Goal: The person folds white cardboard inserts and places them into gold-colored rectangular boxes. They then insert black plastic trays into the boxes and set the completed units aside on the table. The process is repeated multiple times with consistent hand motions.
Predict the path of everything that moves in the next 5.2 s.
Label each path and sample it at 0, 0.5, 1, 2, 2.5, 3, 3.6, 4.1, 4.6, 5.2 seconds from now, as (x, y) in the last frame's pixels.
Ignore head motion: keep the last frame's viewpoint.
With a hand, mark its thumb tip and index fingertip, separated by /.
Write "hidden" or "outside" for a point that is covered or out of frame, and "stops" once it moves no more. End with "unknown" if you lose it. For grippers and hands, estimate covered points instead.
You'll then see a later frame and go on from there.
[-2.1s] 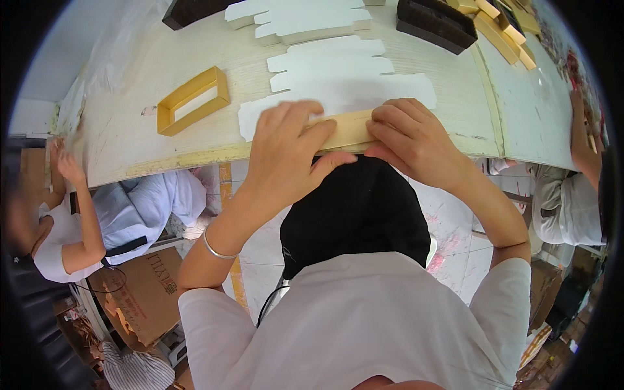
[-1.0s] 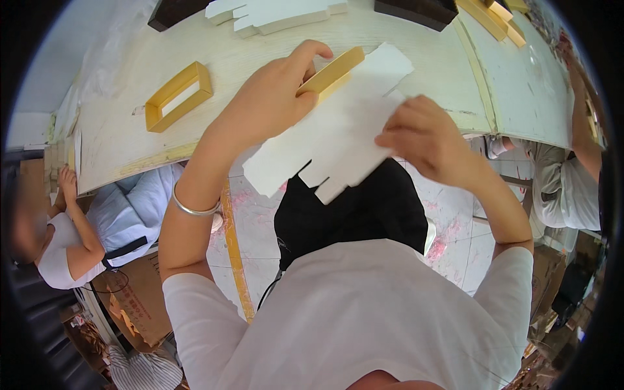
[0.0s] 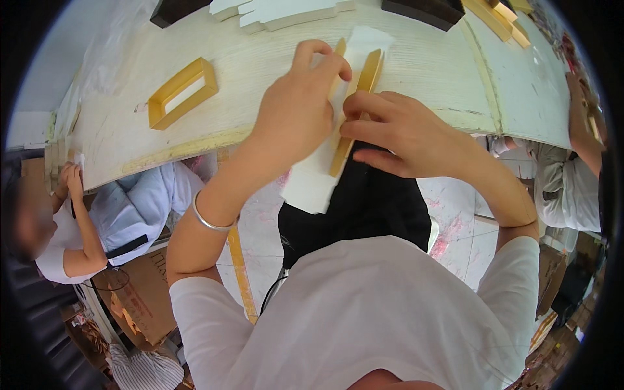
gold cardboard box with white inside: (343, 112) (364, 101) (363, 97) (370, 91) (354, 83) (351, 80) (347, 76) (342, 73) (344, 73) (367, 80)
left hand: (316, 100)/(340, 78) (347, 156)/(353, 131) (366, 136)/(361, 128) (348, 142)/(347, 133) (347, 147)/(351, 112) (365, 130)/(360, 113) (358, 104)/(349, 99) (362, 109)/(346, 88) (357, 132)/(348, 123) (350, 109)/(334, 57)
right hand: (359, 158)/(359, 136) (384, 136)/(392, 123) (389, 147)/(378, 113) (385, 147)/(375, 127) (397, 127)/(384, 106) (376, 122)/(381, 108) (372, 128)/(380, 105) (372, 123)/(361, 98) (372, 131)/(370, 125) (471, 26)/(466, 17)

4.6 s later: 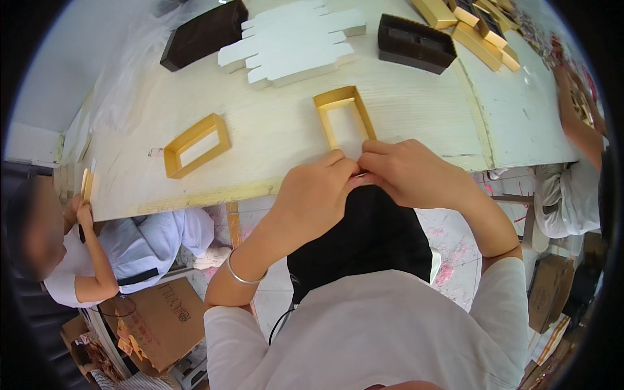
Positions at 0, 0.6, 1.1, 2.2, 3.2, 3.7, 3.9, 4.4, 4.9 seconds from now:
gold cardboard box with white inside: (346, 129) (367, 134) (376, 133) (388, 159) (356, 181) hidden hidden hidden hidden
gold cardboard box with white inside: (196, 145) (196, 145) (196, 145) (196, 145) (196, 145) (196, 145) (196, 145) (209, 142) (360, 142)
black plastic tray: hidden (426, 45) (427, 51) (390, 143) (362, 160) hidden hidden hidden hidden
black plastic tray: hidden hidden hidden hidden hidden (409, 33) (409, 33) (409, 39) (415, 103)
left hand: (360, 184)/(351, 176) (353, 162)/(337, 113) (362, 159)/(343, 114) (374, 170)/(370, 123) (360, 193)/(369, 143) outside/(253, 389) outside (201, 172)/(180, 142) (334, 171)/(324, 111)
right hand: (373, 182)/(371, 176) (462, 59)/(457, 50) (456, 50)/(443, 43) (435, 151)/(411, 127) (390, 214)/(375, 160) unknown

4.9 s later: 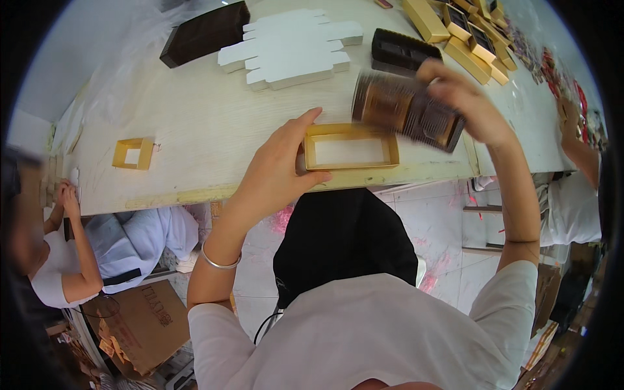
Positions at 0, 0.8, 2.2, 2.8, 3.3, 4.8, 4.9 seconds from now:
gold cardboard box with white inside: (351, 147) (353, 172) (389, 152) hidden hidden hidden hidden
gold cardboard box with white inside: (133, 153) (133, 153) (133, 153) (175, 162) (316, 139) (364, 179) (367, 179)
black plastic tray: (408, 110) (355, 151) (383, 142) hidden hidden hidden hidden
black plastic tray: hidden (406, 55) (406, 55) (404, 52) (441, 59) (370, 166) (373, 167)
left hand: (324, 174)/(318, 115) (330, 182)/(345, 121) (292, 155)/(281, 86) (160, 167)/(159, 136) (290, 174)/(297, 115) (345, 194)/(364, 130) (354, 194)/(372, 129)
right hand: (432, 83)/(418, 82) (410, 164)/(390, 148) (423, 163)/(408, 133) (425, 76)/(427, 69) (457, 48)/(443, 58) (395, 211)/(388, 163) (388, 220)/(390, 168)

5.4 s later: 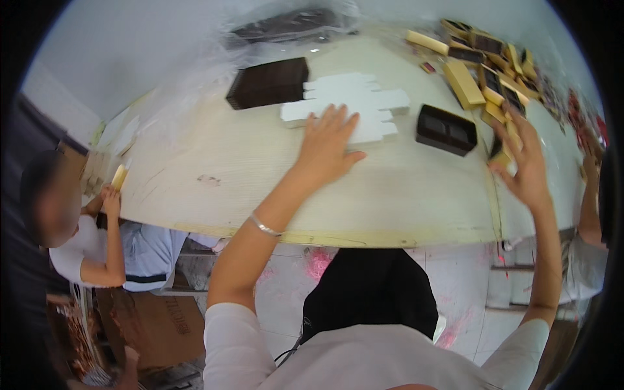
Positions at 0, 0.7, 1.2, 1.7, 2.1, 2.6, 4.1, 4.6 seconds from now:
gold cardboard box with white inside: (503, 156) (511, 170) stops
gold cardboard box with white inside: (346, 105) (381, 158) (367, 205) (375, 207) (366, 238) (364, 235) (394, 225) (391, 219)
black plastic tray: (497, 148) (518, 163) stops
left hand: (360, 152)/(356, 117) (375, 191)/(368, 186) (395, 232)/(385, 216) (374, 223)/(367, 215) (345, 229)/(345, 222) (352, 217)/(365, 194) (372, 265)/(380, 244) (389, 255)/(385, 251)
right hand: (497, 158)/(497, 121) (479, 172)/(473, 147) (408, 246)/(404, 219) (394, 222)/(397, 215) (412, 266)/(400, 231) (380, 267)/(378, 253) (398, 262)/(407, 248) (414, 268)/(404, 254)

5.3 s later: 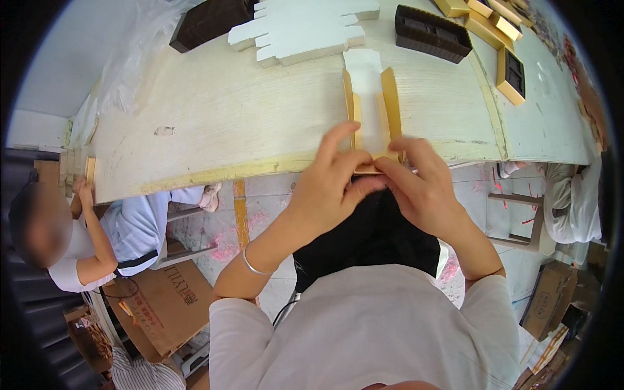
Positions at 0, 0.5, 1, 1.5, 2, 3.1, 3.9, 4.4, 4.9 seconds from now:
gold cardboard box with white inside: (371, 119) (391, 132) (362, 147) (372, 138) (368, 102) (375, 99) (374, 138) (395, 126) (390, 119)
black plastic tray: (433, 32) (433, 32) (433, 32) (433, 32) (433, 32) (433, 32) (433, 32) (436, 42) (474, 13)
left hand: (371, 170)/(365, 156) (354, 161)/(352, 143) (331, 160)/(341, 140) (360, 191)/(357, 173) (387, 146)/(385, 142) (393, 151)/(379, 140) (378, 159)/(367, 132) (383, 164)/(363, 95) (384, 156)/(360, 100)
right hand: (387, 176)/(380, 159) (396, 163)/(386, 149) (414, 162)/(385, 134) (405, 191)/(397, 149) (416, 141)/(400, 121) (418, 142)/(407, 123) (413, 172)/(401, 166) (464, 52)/(453, 36) (471, 33)/(463, 13)

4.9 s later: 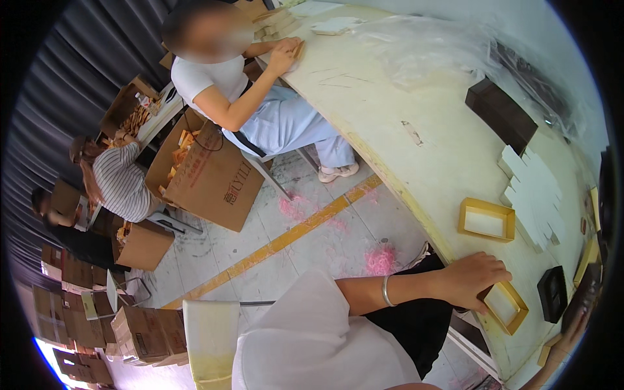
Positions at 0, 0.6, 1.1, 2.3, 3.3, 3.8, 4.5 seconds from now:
gold cardboard box with white inside: (503, 304) (498, 319) (486, 330) (479, 328) hidden hidden hidden
gold cardboard box with white inside: (487, 220) (487, 220) (487, 220) (487, 220) (487, 220) (503, 271) (498, 292)
black plastic tray: (583, 297) (507, 313) (498, 324) (492, 320) hidden hidden hidden
black plastic tray: (553, 293) (553, 293) (553, 293) (553, 293) (553, 293) (554, 293) (525, 280)
left hand: (478, 314)/(507, 279) (479, 319)/(508, 292) (472, 332)/(504, 300) (472, 334)/(502, 309) (469, 247)/(490, 194) (477, 286)/(507, 247) (473, 301)/(519, 257)
right hand: (570, 305)/(580, 289) (522, 297)/(528, 290) (496, 351)/(499, 331) (475, 349)/(484, 326) unknown

